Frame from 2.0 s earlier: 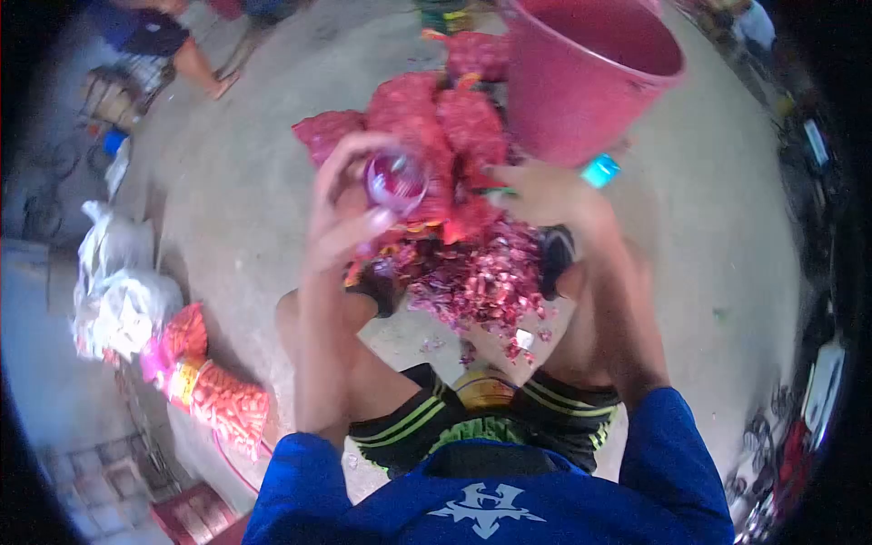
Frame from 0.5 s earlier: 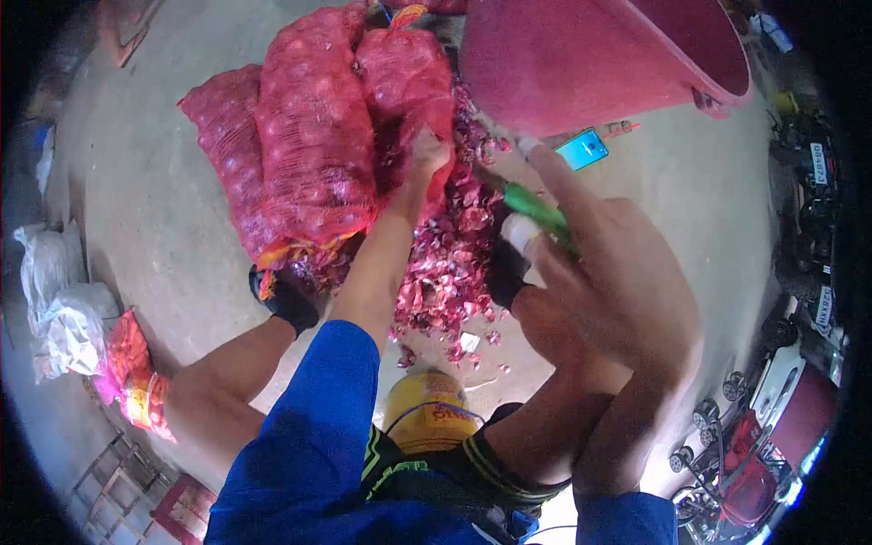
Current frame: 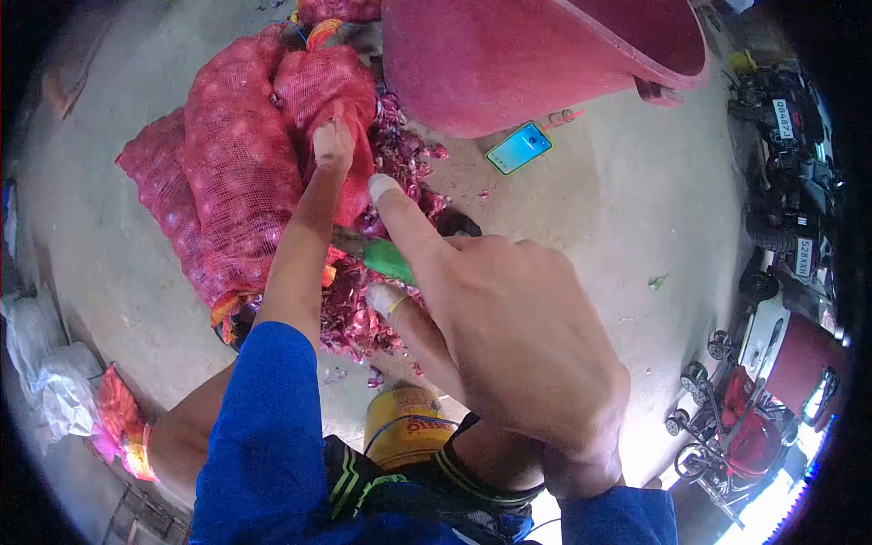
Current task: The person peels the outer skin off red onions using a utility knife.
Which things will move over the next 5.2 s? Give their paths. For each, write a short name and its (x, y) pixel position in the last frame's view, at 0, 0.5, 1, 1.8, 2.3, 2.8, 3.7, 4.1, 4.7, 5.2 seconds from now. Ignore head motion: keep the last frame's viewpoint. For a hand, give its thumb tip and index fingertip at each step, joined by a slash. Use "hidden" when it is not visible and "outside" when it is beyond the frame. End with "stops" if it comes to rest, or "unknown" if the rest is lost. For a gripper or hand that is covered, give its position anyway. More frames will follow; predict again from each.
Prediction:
green utility knife: (381, 256) (398, 229) (425, 223) (331, 479) outside (242, 466) outside (285, 345) (264, 514) (255, 513)
red onion: hidden hidden (375, 181) (214, 462) (213, 503) (181, 475) (220, 474) (228, 473) (143, 458) (143, 460)
left hand: (346, 136)/(340, 129) (373, 185)/(365, 175) (386, 194)/(375, 174) (247, 507)/(181, 372) (264, 532)/(168, 462) (242, 483)/(136, 459) (238, 507)/(199, 433) (250, 503)/(198, 436) (189, 492)/(104, 415) (199, 489)/(100, 422)
right hand: (407, 297)/(415, 206) (405, 274)/(404, 171) (418, 253)/(407, 173) (290, 499)/(218, 417) (219, 533)/(143, 483) (228, 495)/(165, 426) outside (233, 393)/(204, 300) (258, 538)/(227, 474) (256, 522)/(221, 496)

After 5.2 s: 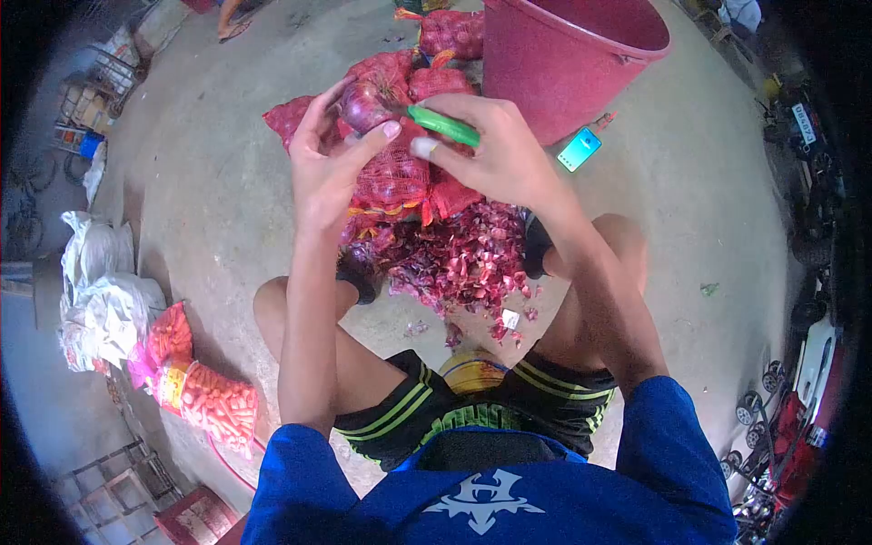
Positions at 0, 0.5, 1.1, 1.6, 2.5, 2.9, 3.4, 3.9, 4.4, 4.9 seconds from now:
green utility knife: (439, 124) (408, 118) (406, 118) (405, 120) (394, 122) (394, 124) (388, 122) (395, 84) (410, 68) (404, 88)
red onion: (368, 105) (345, 100) (341, 101) (347, 110) (339, 116) (340, 116) (341, 132) (348, 121) (326, 116) (310, 100)
left hand: (393, 129)/(356, 81) (378, 120)/(329, 75) (375, 123)/(320, 74) (370, 135)/(331, 87) (362, 139)/(321, 91) (362, 142)/(320, 93) (337, 146)/(329, 111) (328, 151)/(338, 89) (341, 130)/(318, 75) (304, 129)/(289, 77)
right hand: (426, 145)/(424, 112) (420, 135)/(412, 90) (421, 134)/(402, 72) (417, 140)/(403, 75) (405, 139)/(401, 85) (403, 144)/(386, 88) (402, 140)/(377, 91) (418, 109)/(392, 66) (425, 87)/(407, 47) (419, 104)/(411, 58)

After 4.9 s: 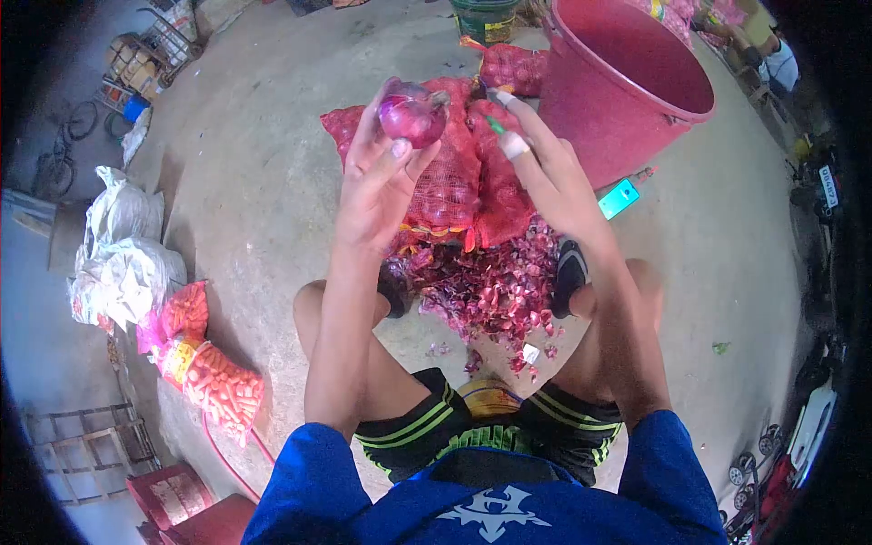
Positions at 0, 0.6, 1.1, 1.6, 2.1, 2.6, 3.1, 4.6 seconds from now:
green utility knife: (495, 124) (518, 105) (523, 115) (505, 185) (185, 260) (186, 257) (168, 269) (141, 266)
red onion: (411, 116) (466, 165) (468, 148) (476, 135) (162, 196) (166, 194) (148, 205) (112, 198)
left hand: (406, 142)/(390, 88) (462, 202)/(458, 122) (462, 173)/(463, 123) (452, 159)/(475, 126) (398, 246)/(412, 244) (404, 251)/(420, 250) (405, 270)/(414, 257) (393, 252)/(412, 254)
right hand: (508, 142)/(503, 98) (524, 112)/(527, 79) (527, 133)/(537, 94) (625, 170)/(617, 154) (597, 242)/(597, 228) (598, 234)/(599, 219) (602, 231)/(600, 217) (612, 215)/(611, 204)

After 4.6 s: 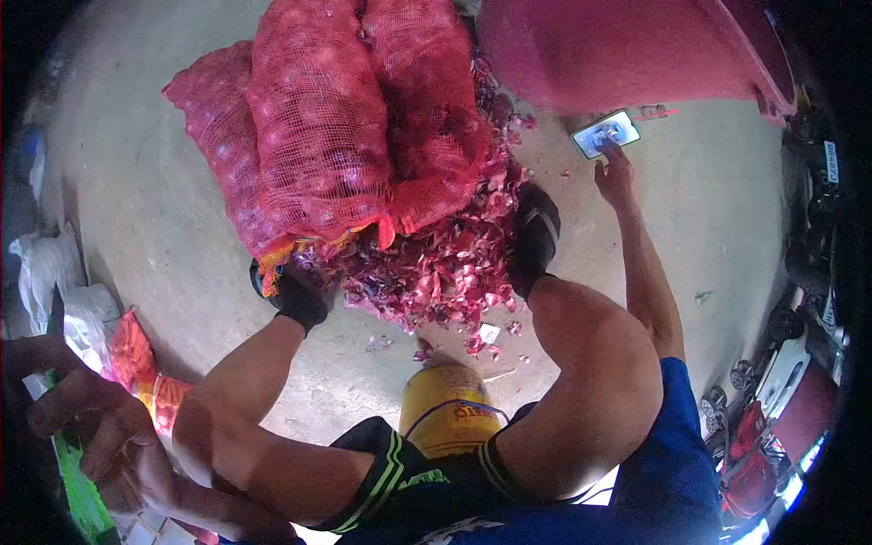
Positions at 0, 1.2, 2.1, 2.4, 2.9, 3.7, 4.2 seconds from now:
green utility knife: (71, 456) (63, 453) (173, 488) outside (162, 541) outside outside
red onion: hidden hidden (74, 446) outside outside outside (123, 476)
right hand: (599, 160)/(599, 143) (604, 158)/(605, 133) (364, 320)/(329, 239) (159, 526)/(123, 399) outside/(111, 459) unknown

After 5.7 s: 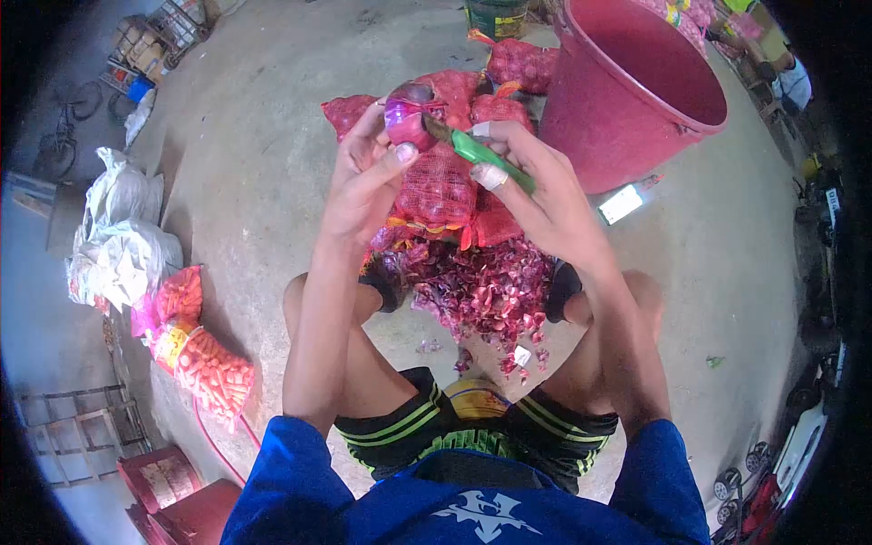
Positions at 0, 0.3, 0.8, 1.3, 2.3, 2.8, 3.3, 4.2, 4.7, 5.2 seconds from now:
green utility knife: (481, 154) (481, 152) (477, 139) (481, 151) (489, 144) (486, 165) (493, 129) (472, 150) (469, 149) (491, 149)
red onion: (413, 117) (413, 117) (426, 122) (419, 119) (439, 152) (427, 138) (442, 154) (411, 108) (408, 108) (419, 119)
left hand: (408, 147)/(402, 97) (408, 145)/(402, 96) (425, 153)/(414, 105) (420, 149)/(406, 98) (422, 165)/(433, 122) (411, 154)/(421, 111) (437, 185)/(443, 113) (416, 141)/(397, 86) (412, 139)/(388, 85) (410, 136)/(405, 95)
right hand: (484, 176)/(479, 134) (481, 173)/(480, 130) (488, 166)/(486, 130) (484, 174)/(481, 137) (491, 158)/(467, 109) (486, 177)/(462, 115) (504, 144)/(477, 102) (475, 169)/(465, 125) (473, 169)/(464, 128) (489, 160)/(475, 134)

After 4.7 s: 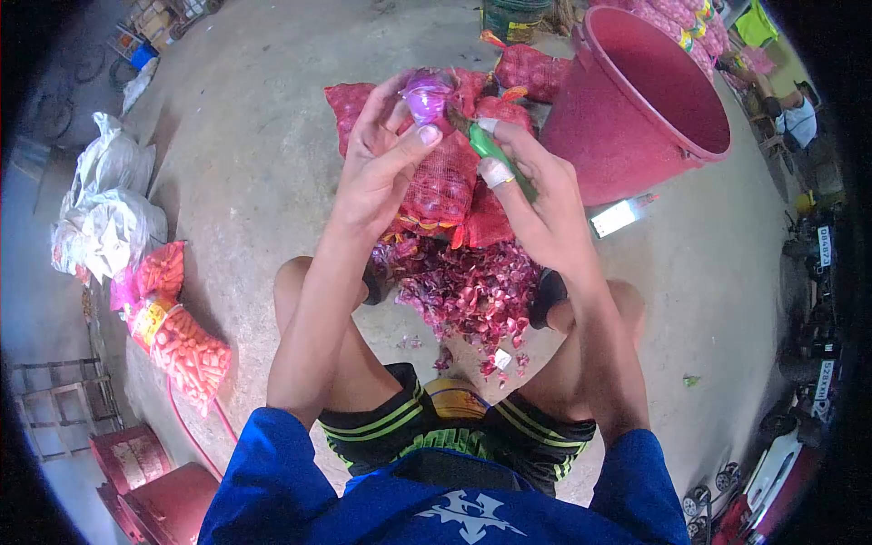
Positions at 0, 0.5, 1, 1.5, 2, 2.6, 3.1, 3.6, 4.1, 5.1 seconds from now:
green utility knife: (489, 149) (507, 152) (497, 129) (505, 117) (484, 149) (492, 152) (520, 140) (518, 113) (512, 128) (289, 162)
red onion: (431, 99) (440, 112) (457, 131) (469, 137) (444, 123) (451, 131) (453, 135) (460, 139) (412, 117) (301, 111)
left hand: (432, 132)/(411, 73) (430, 128)/(427, 86) (445, 144)/(450, 99) (434, 133)/(456, 115) (441, 144)/(439, 103) (439, 154)/(443, 104) (439, 164)/(448, 109) (443, 158)/(446, 104) (388, 124)/(422, 119) (345, 155)/(369, 141)
right hand: (490, 169)/(486, 127) (506, 163)/(492, 135) (509, 153)/(490, 99) (506, 138)/(499, 100) (494, 168)/(478, 112) (510, 168)/(489, 117) (529, 159)/(513, 97) (522, 137)/(504, 97) (519, 148)/(525, 111) (613, 242)/(613, 220)

